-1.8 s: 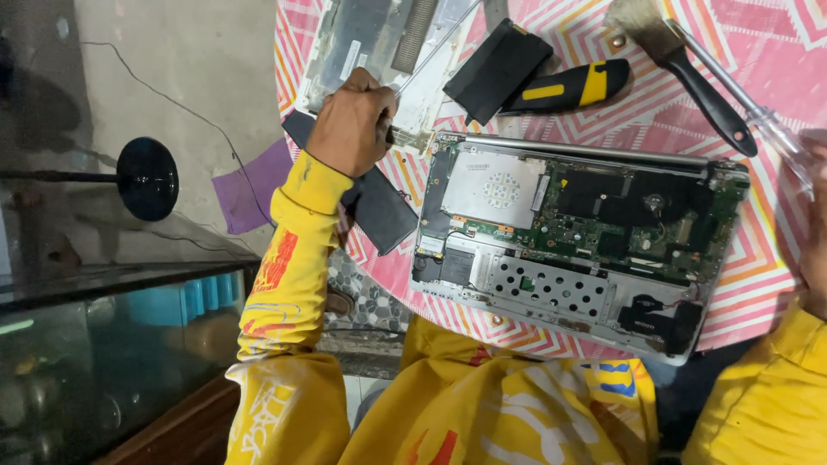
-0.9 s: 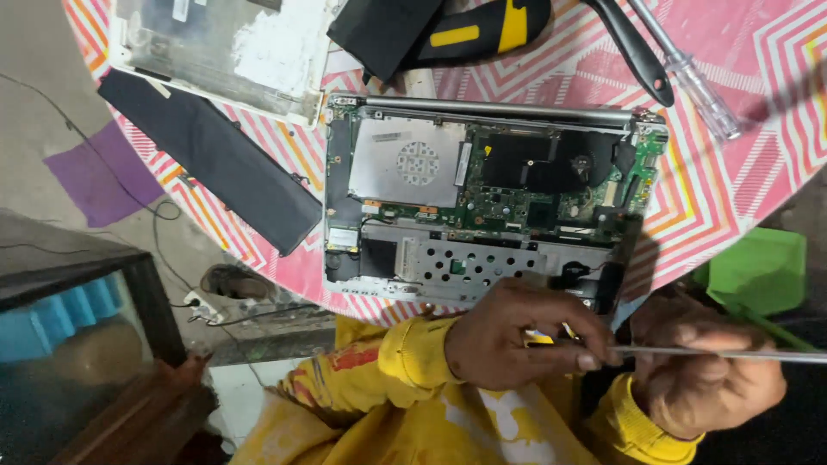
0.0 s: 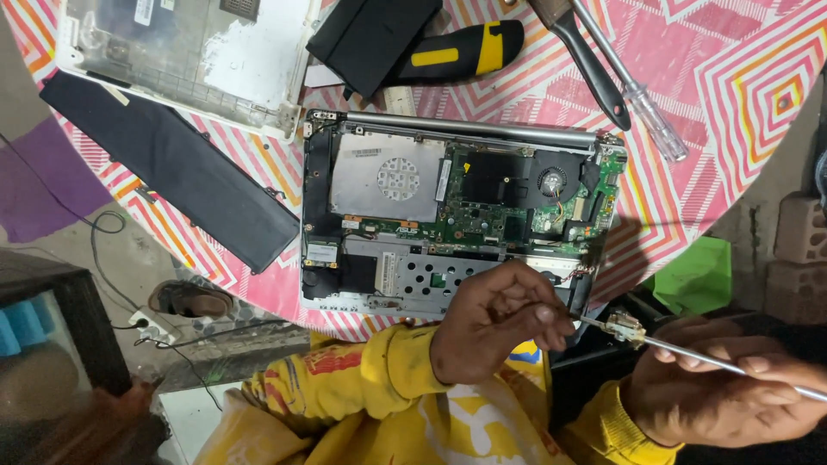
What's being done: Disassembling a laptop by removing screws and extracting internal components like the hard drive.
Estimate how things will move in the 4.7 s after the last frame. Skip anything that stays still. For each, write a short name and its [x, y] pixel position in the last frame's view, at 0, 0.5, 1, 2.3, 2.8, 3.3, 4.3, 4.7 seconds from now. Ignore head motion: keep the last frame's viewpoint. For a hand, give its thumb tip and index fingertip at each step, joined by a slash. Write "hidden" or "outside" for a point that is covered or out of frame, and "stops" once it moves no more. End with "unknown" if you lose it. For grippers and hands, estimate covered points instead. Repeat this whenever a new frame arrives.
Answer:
long screwdriver with blue and white handle: [711, 360] [695, 359] [660, 331] [672, 339] [659, 332] [650, 322] [648, 307] [615, 294]
left hand: [548, 317]/[547, 307] [555, 313]/[556, 304] [557, 335]/[561, 319] [474, 307]/[474, 264] [478, 300]/[469, 271] [474, 301]/[455, 273] [470, 296]/[440, 289] [458, 305]/[429, 293]
right hand: [791, 397]/[765, 367] [762, 376]/[760, 366] [688, 311]/[684, 325] [735, 388]/[700, 365] [725, 352]/[689, 346] [720, 373]/[683, 337] [684, 308]/[679, 330] [643, 291]/[640, 294]

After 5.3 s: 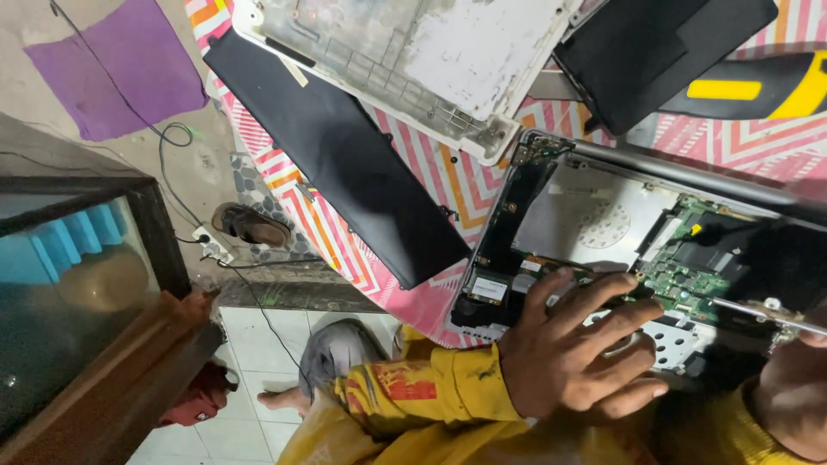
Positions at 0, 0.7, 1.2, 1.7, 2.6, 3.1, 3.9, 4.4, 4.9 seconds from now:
long screwdriver with blue and white handle: [779, 318] outside outside outside outside outside outside outside outside
left hand: [665, 381]/[636, 353] [661, 314]/[665, 325] [700, 358]/[666, 316] [697, 358]/[649, 335] [697, 356]/[679, 321] [683, 345]/[681, 307] [739, 361]/[727, 325] [757, 426]/[736, 384] unknown
right hand: outside/[825, 345] outside outside outside outside outside outside outside outside

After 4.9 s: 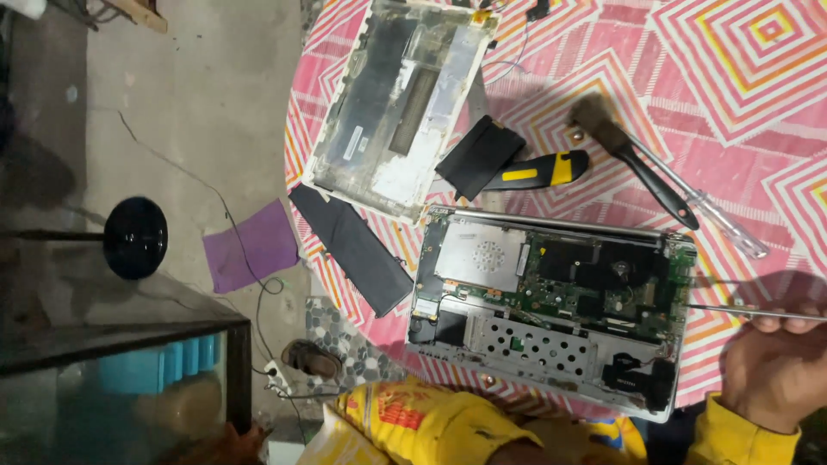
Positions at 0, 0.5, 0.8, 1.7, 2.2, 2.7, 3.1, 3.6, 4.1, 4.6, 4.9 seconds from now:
long screwdriver with blue and white handle: [765, 313] [802, 325] [783, 317] [750, 316] [752, 316] [748, 302] [748, 289] [735, 288] [749, 310] [759, 311] [737, 311]
hard drive with black cover and white label: [479, 156] [494, 141] [450, 124] [460, 224] [453, 239] [441, 243] [437, 243] [435, 246] [465, 241] [483, 247] [480, 248]
right hand: outside/[817, 327] outside outside [817, 325]/[794, 333] [825, 319]/[794, 331] [825, 299]/[798, 310] [819, 285]/[793, 291] [783, 277]/[767, 293] [825, 309]/[803, 314] [804, 330]/[797, 312] [753, 320]/[737, 325]

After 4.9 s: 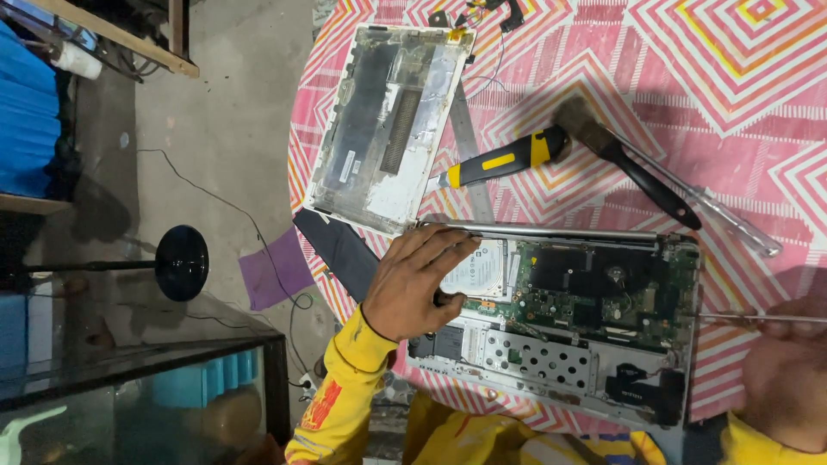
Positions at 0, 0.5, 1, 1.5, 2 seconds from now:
long screwdriver with blue and white handle: [769, 318] [750, 326] stops
right hand: [789, 328]/[771, 334] [804, 334]/[775, 333] [788, 335]/[765, 323] [770, 340]/[766, 328] [808, 347]/[781, 326]

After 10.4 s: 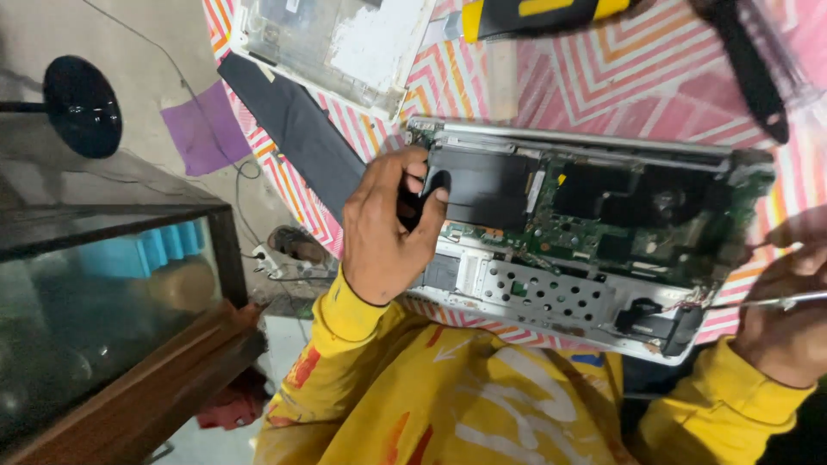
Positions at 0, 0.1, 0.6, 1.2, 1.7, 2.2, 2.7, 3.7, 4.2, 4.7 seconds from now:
long screwdriver with blue and white handle: [775, 302] [789, 293] [596, 67] [436, 67] [436, 67] [436, 67] [436, 67] [447, 34] [467, 41] [595, 89]
hard drive with black cover and white label: [481, 189] [470, 192] [439, 174] [418, 174] [425, 183] [434, 189] [429, 192] [447, 175] stops
left hand: [437, 196]/[426, 158] [434, 199]/[416, 157] [422, 219]/[400, 188] [403, 242]/[360, 192] [413, 234]/[380, 201] [419, 232]/[388, 201] [425, 238]/[396, 204] [420, 222]/[400, 186] [438, 227]/[402, 182] [408, 225]/[392, 208]
right hand: outside/[808, 271] outside [615, 179]/[627, 208] [435, 181]/[428, 159] [430, 190]/[419, 168] [439, 197]/[427, 167] [435, 187]/[421, 170] [465, 100]/[469, 104] [445, 107]/[447, 110] [651, 23]/[628, 17]

